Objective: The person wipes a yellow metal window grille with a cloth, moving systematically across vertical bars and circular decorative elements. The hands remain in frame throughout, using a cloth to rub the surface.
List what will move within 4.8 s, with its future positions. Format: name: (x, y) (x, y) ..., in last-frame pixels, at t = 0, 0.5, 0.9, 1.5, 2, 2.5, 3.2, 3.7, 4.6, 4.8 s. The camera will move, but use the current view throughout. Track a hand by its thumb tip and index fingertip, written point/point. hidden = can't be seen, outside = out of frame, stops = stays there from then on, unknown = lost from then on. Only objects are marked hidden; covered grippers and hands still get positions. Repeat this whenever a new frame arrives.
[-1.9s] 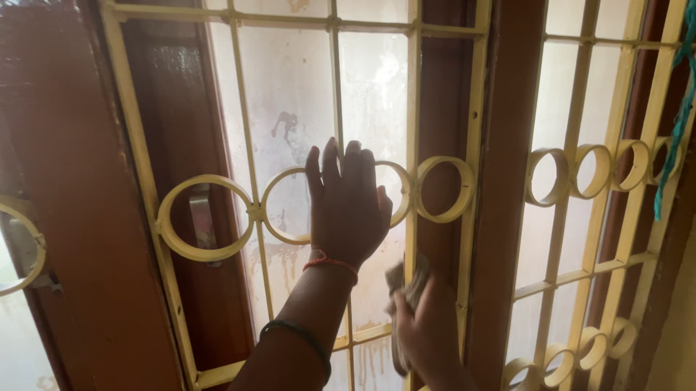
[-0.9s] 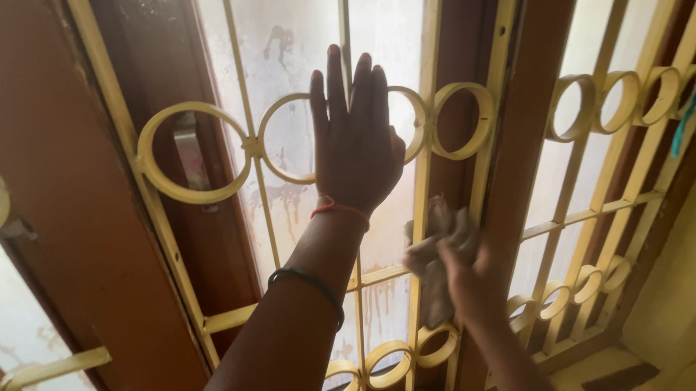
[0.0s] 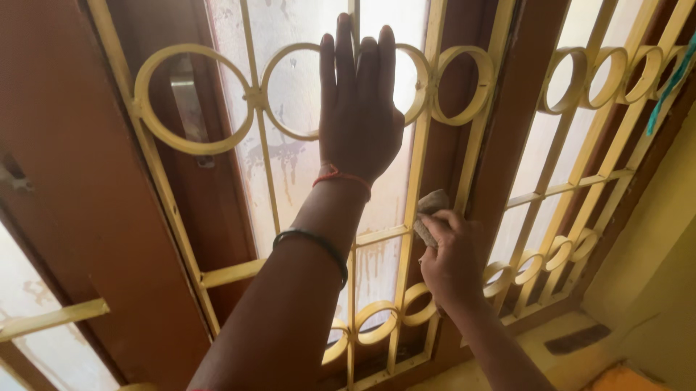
grey-brown cleaning cloth: (431, 215) (419, 188) (361, 265) (368, 257) (417, 146) (248, 122) outside outside hidden hidden
left hand: (370, 93)/(378, 23) (392, 98)/(382, 27) (388, 101)/(380, 27) (400, 113)/(381, 34) (379, 137)/(365, 101) outside/(186, 4) unknown
right hand: (438, 242)/(425, 213) (411, 178)/(431, 151) (350, 221)/(355, 200) (358, 219)/(361, 198) (428, 78)/(408, 65) outside outside outside outside outside

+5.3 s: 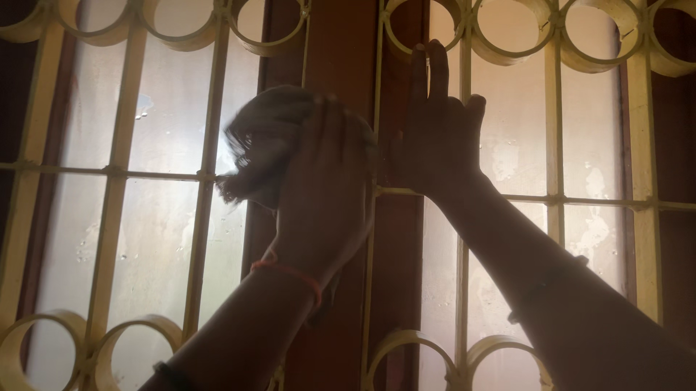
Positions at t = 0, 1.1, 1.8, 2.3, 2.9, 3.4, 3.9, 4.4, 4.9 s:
grey-brown cleaning cloth: (277, 147) (285, 146) (288, 48) (282, 90) (265, 168) (281, 274) (291, 254) (306, 161) (301, 145)
left hand: (372, 163)/(361, 121) (372, 199)/(374, 135) (390, 81)/(373, 12) (384, 117)/(356, 44) (363, 195)/(344, 135) (347, 323)/(353, 268) (324, 336)/(354, 292) (327, 241)/(354, 194) (326, 214)/(345, 166)
right hand: (407, 137)/(430, 53) (405, 133)/(414, 110) (392, 134)/(395, 122) (391, 161)/(399, 164) (384, 175)/(398, 196) (389, 174)/(403, 201) (396, 173)/(413, 193) (401, 162)/(412, 190) (382, 170)/(392, 211)

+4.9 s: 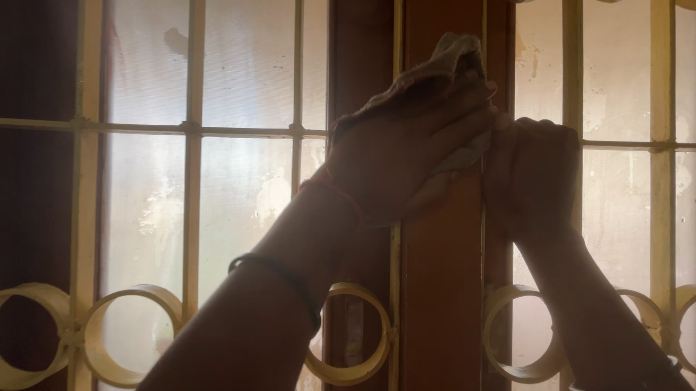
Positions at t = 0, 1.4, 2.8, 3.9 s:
grey-brown cleaning cloth: (430, 87) (304, 113) (284, 123) (179, 179)
left hand: (452, 164)/(487, 107) (386, 151)/(363, 129) (347, 200)/(349, 128) (123, 59)/(133, 56)
right hand: (502, 115)/(500, 162) (493, 134)/(498, 149) (478, 182)/(498, 123) (365, 161)/(367, 124)

